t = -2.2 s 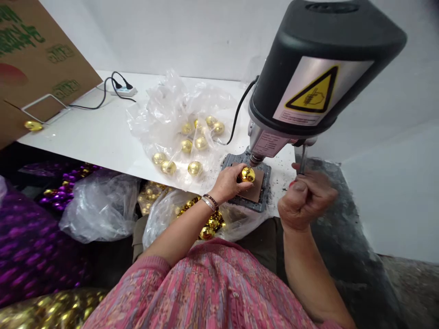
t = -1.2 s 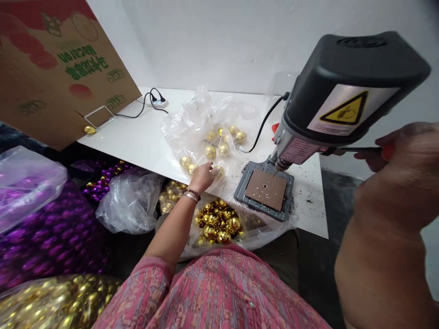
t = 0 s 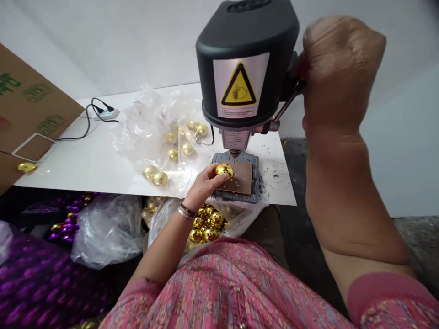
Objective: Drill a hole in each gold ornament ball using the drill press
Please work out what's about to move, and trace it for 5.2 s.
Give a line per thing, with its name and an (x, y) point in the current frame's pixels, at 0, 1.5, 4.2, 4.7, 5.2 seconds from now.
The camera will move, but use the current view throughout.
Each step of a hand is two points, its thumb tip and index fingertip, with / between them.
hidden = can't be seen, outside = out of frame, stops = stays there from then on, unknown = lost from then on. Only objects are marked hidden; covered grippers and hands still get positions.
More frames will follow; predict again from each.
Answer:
drill press lever with red grip: (300, 78) (289, 164) hidden (292, 147) (290, 148)
gold ornament ball: (224, 171) (236, 170) hidden hidden hidden
left hand: (230, 174)/(227, 169) (237, 180)/(236, 163) (185, 163)/(190, 160) (202, 157)/(196, 155) unknown
right hand: (310, 33)/(308, 61) (280, 162)/(273, 164) unknown

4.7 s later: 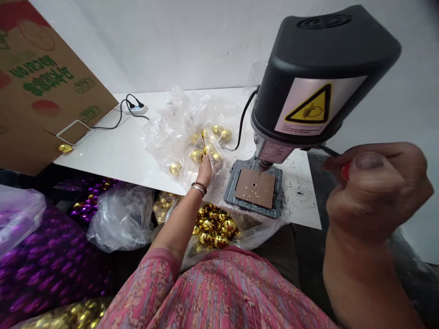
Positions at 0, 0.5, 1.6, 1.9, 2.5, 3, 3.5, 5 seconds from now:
drill press lever with red grip: (343, 168) (338, 169) (358, 96) (359, 98) (364, 118) (336, 187) (325, 187) hidden
right hand: (361, 154)/(329, 164) (353, 158)/(326, 161) (391, 28)/(389, 77) (391, 20)/(386, 76) (395, 57)/(393, 102) (319, 185)/(314, 183) (309, 188)/(305, 188) unknown

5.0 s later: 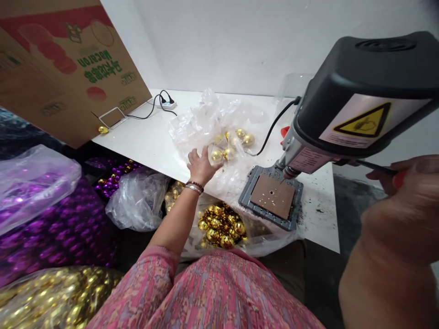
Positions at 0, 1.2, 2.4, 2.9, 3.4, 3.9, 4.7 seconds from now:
drill press lever with red grip: hidden (385, 182) (418, 127) (419, 117) (424, 114) (402, 201) (340, 200)
gold ornament ball: hidden (210, 163) (263, 184) (273, 184) (277, 187) stops
left hand: (219, 164)/(210, 150) (210, 164)/(214, 162) (269, 189)/(262, 182) (274, 191)/(270, 181) (276, 198)/(276, 183) stops

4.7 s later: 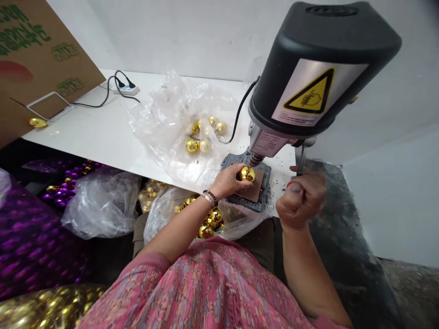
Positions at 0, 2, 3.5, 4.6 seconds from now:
drill press lever with red grip: (296, 180) (364, 90) (363, 158) (309, 184)
gold ornament ball: (192, 145) (223, 168) (245, 174) (247, 174)
left hand: (249, 183)/(249, 171) (223, 164)/(226, 165) (248, 181)/(247, 170) (248, 182)/(247, 172)
right hand: (293, 184)/(289, 184) (411, 23)/(371, 74) (346, 140)/(333, 148) (297, 174)/(300, 180)

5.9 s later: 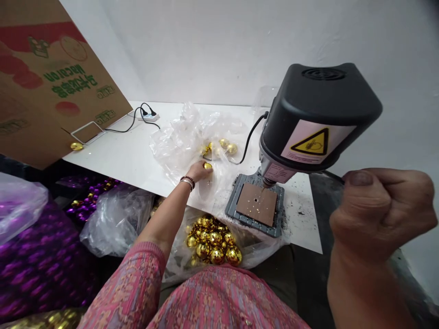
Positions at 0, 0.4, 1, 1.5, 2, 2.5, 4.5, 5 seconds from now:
drill press lever with red grip: (339, 180) (355, 160) (352, 136) (355, 133) (363, 205) (328, 214) hidden hidden
gold ornament ball: (207, 166) (223, 186) (252, 191) (259, 196) (259, 197) (259, 197) hidden hidden
gold ornament ball: (206, 150) (206, 150) (206, 150) (206, 150) (206, 150) (206, 150) (199, 144) (193, 155)
left hand: (210, 169)/(210, 168) (218, 173)/(223, 184) (255, 195)/(252, 189) (258, 204)/(257, 187) (258, 205)/(258, 189) (258, 204)/(258, 189) (198, 144)/(198, 144) (200, 154)/(194, 148)
right hand: (347, 180)/(344, 183) (373, 117)/(365, 151) (386, 85)/(379, 118) (387, 85)/(378, 120) (346, 187)/(340, 193) (314, 207)/(313, 210) unknown

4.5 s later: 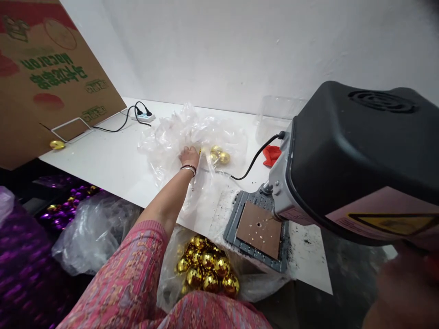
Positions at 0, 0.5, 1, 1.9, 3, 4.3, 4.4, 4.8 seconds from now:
drill press lever with red grip: hidden hidden (406, 239) (413, 179) (424, 178) (395, 288) (387, 286) (372, 280)
gold ornament ball: (197, 152) (190, 166) (208, 230) (248, 234) (268, 223) (264, 220) stops
left hand: (196, 153)/(196, 151) (198, 165)/(192, 157) (213, 237)/(204, 198) (245, 227)/(241, 211) (269, 232)/(265, 210) (263, 231)/(262, 210) stops

